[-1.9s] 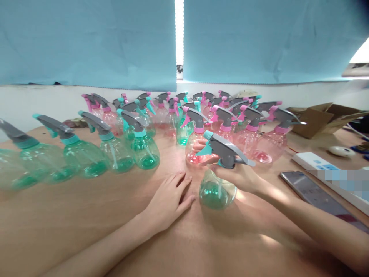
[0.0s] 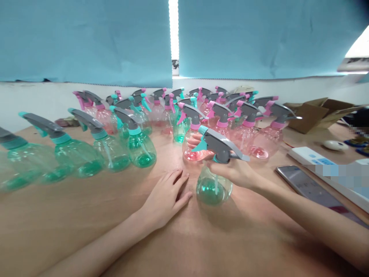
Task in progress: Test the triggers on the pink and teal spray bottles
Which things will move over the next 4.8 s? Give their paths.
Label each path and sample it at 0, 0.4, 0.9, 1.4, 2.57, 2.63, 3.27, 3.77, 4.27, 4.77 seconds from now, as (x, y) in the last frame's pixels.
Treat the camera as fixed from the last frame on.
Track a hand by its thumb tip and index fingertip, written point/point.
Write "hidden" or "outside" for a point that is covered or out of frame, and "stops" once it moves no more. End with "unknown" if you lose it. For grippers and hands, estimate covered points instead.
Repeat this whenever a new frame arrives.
right hand: (206, 163)/(191, 154) (206, 163)/(207, 164) (207, 164)/(199, 160) (211, 166)/(201, 166) (208, 164)/(192, 152) (208, 164)/(191, 152) (207, 163)/(193, 155) (205, 162)/(191, 152) (209, 164)/(191, 151) (210, 166)/(194, 154)

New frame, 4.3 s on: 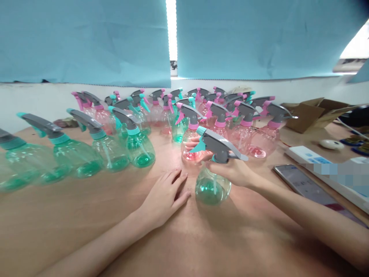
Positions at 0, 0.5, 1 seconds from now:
right hand: (206, 163)/(189, 150) (208, 165)/(192, 153) (210, 168)/(195, 159)

